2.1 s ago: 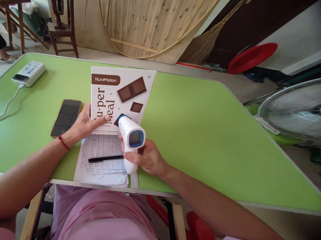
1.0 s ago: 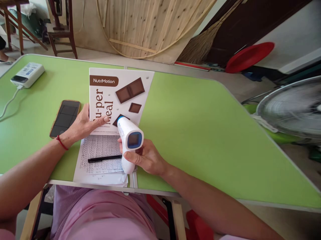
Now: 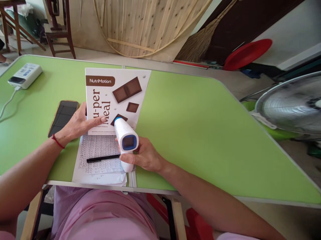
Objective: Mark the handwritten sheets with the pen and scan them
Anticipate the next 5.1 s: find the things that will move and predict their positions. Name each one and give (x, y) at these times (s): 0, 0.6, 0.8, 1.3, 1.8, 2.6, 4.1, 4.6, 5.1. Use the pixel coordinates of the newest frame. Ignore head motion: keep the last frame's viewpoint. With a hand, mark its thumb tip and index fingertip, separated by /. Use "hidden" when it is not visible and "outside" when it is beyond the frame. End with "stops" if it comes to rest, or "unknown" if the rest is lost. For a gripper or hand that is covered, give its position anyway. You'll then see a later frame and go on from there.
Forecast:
white NutriMotion meal box: (116, 101) (115, 100) (113, 97) (111, 92) stops
white and blue infrared thermometer: (126, 143) (128, 141) (129, 138) (140, 122) (141, 121) (147, 123) stops
black pen: (105, 159) (105, 159) (105, 159) (105, 159) (105, 159) (116, 145) (153, 136) stops
left hand: (107, 119)/(100, 109) (108, 118)/(103, 110) (105, 117)/(100, 105) (102, 115)/(92, 99) (102, 115)/(91, 93) (106, 128)/(106, 129) (110, 152)/(114, 139) (110, 151)/(115, 142) (109, 152)/(116, 142)
right hand: (116, 158)/(121, 150) (120, 155)/(125, 148) (124, 149)/(125, 142) (138, 129)/(138, 118) (142, 128)/(140, 121) (132, 145)/(131, 149) (130, 135)/(132, 138) stops

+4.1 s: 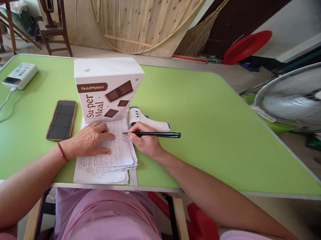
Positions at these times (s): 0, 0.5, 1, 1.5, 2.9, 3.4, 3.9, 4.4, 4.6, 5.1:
black pen: (152, 134) (154, 133) (153, 133) (154, 133) (158, 132) (155, 132) (170, 133) (122, 138) (119, 156) (119, 158)
left hand: (110, 151)/(113, 138) (110, 150)/(115, 141) (109, 151)/(115, 141) (109, 151)/(115, 141) (109, 151)/(115, 141) (110, 151)/(114, 141) (109, 152)/(114, 141) (106, 149)/(112, 137) (105, 134)/(109, 134) (101, 115)/(84, 87)
right hand: (129, 134)/(132, 137) (131, 132)/(133, 135) (130, 133)/(133, 136) (131, 133)/(133, 135) (134, 132)/(136, 135) (133, 132)/(134, 135) (136, 129)/(137, 129) (126, 147)/(121, 140) (126, 153)/(124, 153) (125, 159)/(130, 158)

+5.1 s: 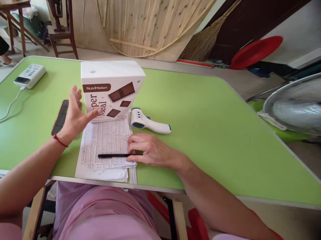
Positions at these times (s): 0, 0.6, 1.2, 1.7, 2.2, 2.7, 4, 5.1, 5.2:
white NutriMotion meal box: (111, 92) (117, 102) (115, 104) (116, 103) (115, 104) (115, 104) (115, 104) (108, 88) (105, 87)
white and blue infrared thermometer: (147, 123) (147, 123) (148, 123) (159, 127) (130, 143) (127, 144) (127, 144) (138, 126) (139, 120)
left hand: (104, 113)/(89, 87) (105, 113)/(102, 106) (111, 121)/(107, 109) (111, 120)/(107, 109) (111, 120)/(106, 111) (111, 121)/(107, 110) (111, 122)/(107, 111) (103, 114)/(95, 97) (101, 112)/(90, 93)
right hand: (125, 157)/(131, 157) (125, 157)/(131, 155) (148, 129)/(145, 117) (144, 144)/(141, 130) (124, 156)/(125, 149) (122, 158)/(121, 152) (122, 157)/(123, 152) (132, 139)/(131, 128) (136, 132)/(136, 119)

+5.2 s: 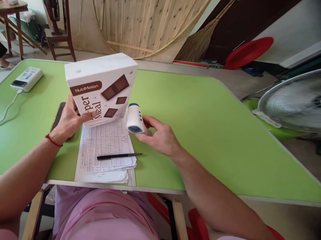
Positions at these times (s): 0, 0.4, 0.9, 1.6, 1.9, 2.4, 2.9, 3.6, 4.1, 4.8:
black pen: (119, 156) (119, 156) (119, 156) (120, 155) (125, 146) (128, 137) (162, 131) (158, 149) (157, 143) (157, 144)
right hand: (134, 134)/(133, 120) (136, 130)/(133, 119) (137, 129)/(134, 120) (134, 152)/(135, 158) (141, 149)/(141, 152) (141, 146)/(142, 147) (139, 131)/(137, 130) (133, 141)/(132, 140) (132, 139)/(132, 138) (133, 138)/(132, 138)

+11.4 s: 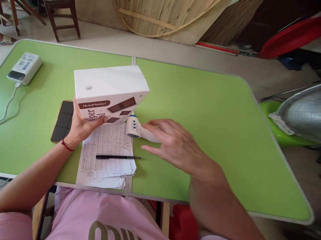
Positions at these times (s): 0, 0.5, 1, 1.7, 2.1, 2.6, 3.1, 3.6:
white NutriMotion meal box: (110, 94) (103, 96) (117, 108) (119, 109) stops
white and blue infrared thermometer: (141, 131) (147, 135) (127, 151) stops
left hand: (108, 121)/(88, 93) (103, 112)/(92, 100) (106, 115)/(101, 103) (111, 121)/(103, 105) (110, 122)/(103, 104) (110, 122)/(103, 104) (111, 122)/(103, 104) (110, 121)/(103, 108)
right hand: (140, 145)/(138, 130) (149, 145)/(144, 133) (120, 163)/(115, 157) stops

